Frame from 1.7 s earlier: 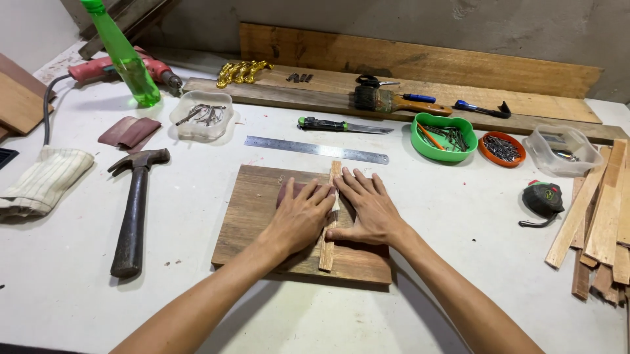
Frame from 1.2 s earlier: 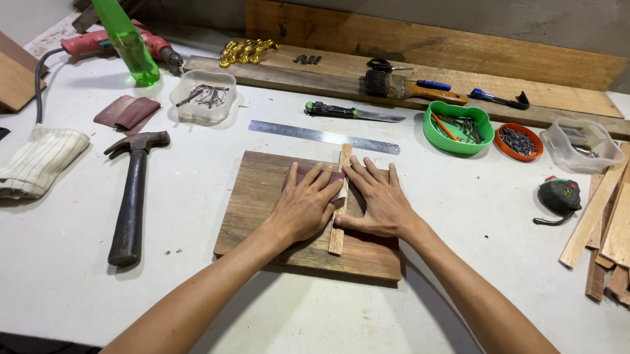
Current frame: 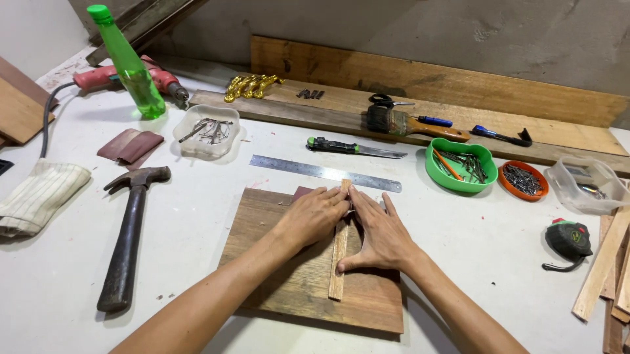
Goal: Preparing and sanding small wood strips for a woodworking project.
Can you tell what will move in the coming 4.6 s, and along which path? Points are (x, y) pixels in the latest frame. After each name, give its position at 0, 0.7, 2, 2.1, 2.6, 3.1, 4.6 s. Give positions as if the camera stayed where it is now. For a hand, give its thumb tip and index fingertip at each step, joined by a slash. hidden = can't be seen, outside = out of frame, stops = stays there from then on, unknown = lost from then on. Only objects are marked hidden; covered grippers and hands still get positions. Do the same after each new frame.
folded maroon sandpaper: (306, 194) (296, 234) (424, 227) (437, 237) (495, 235) (497, 231) (486, 230)
left hand: (341, 213)/(343, 201) (337, 263)/(335, 252) (438, 214)/(433, 212) (450, 223)/(446, 219) (501, 242)/(500, 214) (500, 233)/(500, 188) (379, 224)/(370, 206)
right hand: (338, 276)/(355, 187) (343, 277)/(348, 193) (445, 237)/(450, 220) (459, 247)/(462, 228) (519, 245)/(530, 213) (509, 241)/(522, 207) (383, 233)/(386, 210)

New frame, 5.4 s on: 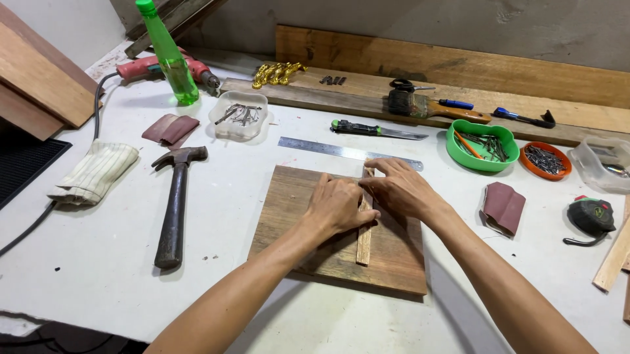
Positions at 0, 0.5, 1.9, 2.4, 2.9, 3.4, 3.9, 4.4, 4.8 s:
thin wood strip: (366, 215) (353, 192) (344, 187) (329, 187) (327, 181) (336, 182) stops
left hand: (376, 218)/(351, 210) (346, 205)/(334, 200) (342, 210)/(329, 191) (311, 209)/(305, 189) (318, 184)/(315, 166) (334, 153)/(335, 140) (338, 150)/(341, 139) stops
right hand: (376, 193)/(360, 180) (366, 191)/(361, 175) (367, 212)/(369, 192) (361, 209)/(358, 190) (342, 188)/(342, 167) (362, 156)/(365, 144) stops

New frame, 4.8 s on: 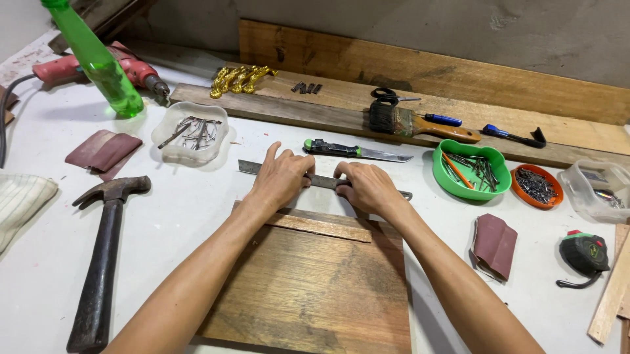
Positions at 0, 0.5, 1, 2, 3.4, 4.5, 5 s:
steel ruler: (324, 182) (334, 174) (262, 178) (220, 243) (274, 221) (274, 224) (280, 227)
left hand: (307, 181)/(309, 175) (322, 173)/(313, 156) (238, 175)/(223, 185) (228, 245)/(225, 243) (299, 238)/(303, 219) (301, 234)/(302, 221) (301, 233)/(296, 207)
right hand: (338, 189)/(340, 179) (361, 189)/(368, 186) (308, 198)/(315, 196) (289, 216)/(271, 183) (371, 232)/(369, 226) (365, 243)/(365, 229) (359, 250)/(367, 220)

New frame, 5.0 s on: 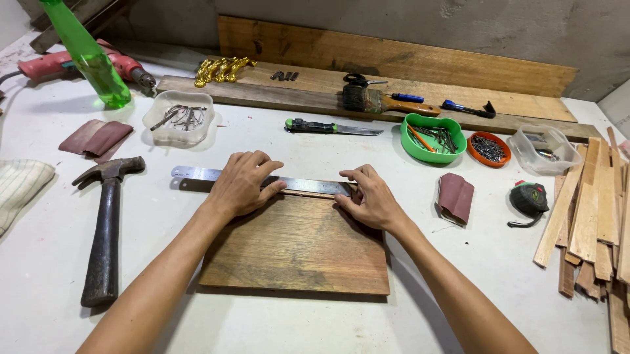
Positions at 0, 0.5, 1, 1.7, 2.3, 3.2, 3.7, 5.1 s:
steel ruler: (266, 182) (260, 180) (260, 180) (260, 180) (260, 180) (260, 180) (260, 180) (249, 172)
orange pencil: (420, 139) (420, 139) (420, 139) (433, 131) (435, 127) (396, 138) (359, 151) (353, 173)
left hand: (285, 185)/(279, 165) (331, 191)/(328, 175) (398, 179)/(390, 168) (425, 122)/(421, 124) (423, 117)/(420, 121) (392, 147)/(376, 145) (312, 181)/(312, 181) (305, 201)/(310, 191)
right hand: (337, 199)/(343, 175) (372, 202)/(373, 186) (459, 181)/(460, 171) (443, 133)/(442, 132) (436, 136)/(435, 135) (396, 151)/(393, 153) (346, 167)/(345, 164) (332, 179)/(336, 181)

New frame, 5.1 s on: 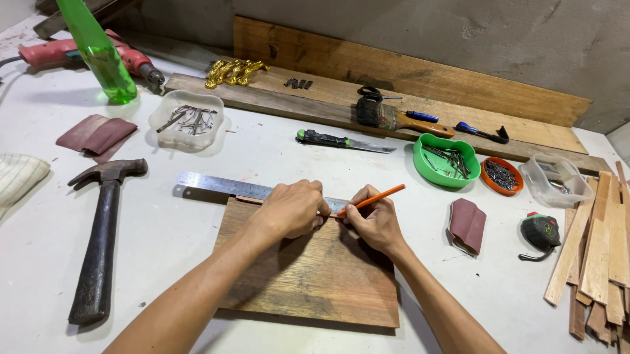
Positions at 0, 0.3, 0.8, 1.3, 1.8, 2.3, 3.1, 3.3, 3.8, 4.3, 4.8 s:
steel ruler: (264, 193) (262, 193) (263, 193) (261, 189) (265, 188) (252, 190) (314, 266) (310, 268) (314, 269) stops
orange pencil: (371, 201) (369, 202) (368, 201) (372, 193) (384, 190) (389, 198) (375, 195) (373, 196) (375, 196) (371, 199) (371, 199)
left hand: (320, 228)/(325, 217) (318, 226)/(324, 217) (318, 225)/(324, 217) (321, 212)/(308, 203) (321, 210)/(315, 195) (316, 181)/(318, 171) (330, 204)/(319, 196) (331, 204)/(320, 196) (330, 204)/(317, 194) stops
right hand: (348, 206)/(353, 208) (346, 207)/(350, 208) (346, 208)/(351, 209) (349, 197)/(353, 198) (360, 190)/(363, 191) (376, 183)/(366, 182) (354, 194)/(347, 193) (353, 195)/(345, 194) (354, 197)/(347, 192) (349, 204)/(345, 205) (348, 205)/(344, 206)

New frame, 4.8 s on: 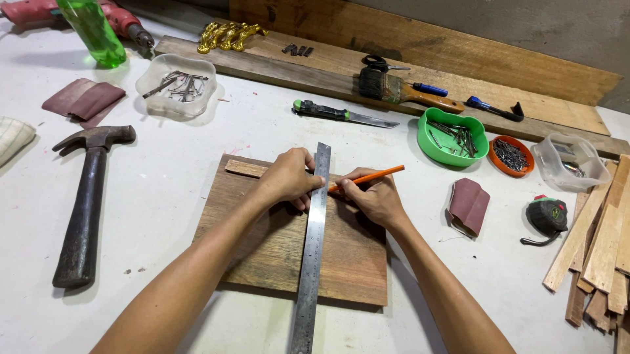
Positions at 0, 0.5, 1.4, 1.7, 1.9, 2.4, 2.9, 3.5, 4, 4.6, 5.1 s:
thin wood strip: (287, 179) (287, 179) (287, 179) (288, 180) (288, 179) (288, 179) (289, 180) (289, 180) (294, 175) (302, 179) (305, 176)
steel ruler: (313, 246) (314, 247) (314, 247) (314, 248) (314, 247) (315, 246) (316, 245) (315, 246) (311, 246) (359, 260) (363, 263)
orange pencil: (367, 178) (367, 174) (366, 176) (367, 177) (366, 177) (367, 176) (369, 177) (373, 168) (366, 166) (390, 194) (386, 210)
left hand: (322, 180)/(309, 169) (321, 179)/(309, 170) (321, 179)/(309, 170) (322, 179)/(309, 170) (321, 179)/(309, 170) (323, 180)/(310, 170) (325, 180)/(311, 170) (323, 181)/(312, 171) (322, 180)/(312, 168) (368, 191)/(356, 181) (373, 198)/(362, 192)
right hand: (343, 184)/(339, 184) (344, 176)/(340, 176) (345, 180)/(340, 180) (345, 181)/(340, 183) (344, 181)/(339, 182) (345, 179)/(340, 180) (346, 180)/(341, 182) (353, 169)/(347, 178) (347, 174)/(354, 152) (376, 201)/(386, 183) (377, 215)/(387, 186)

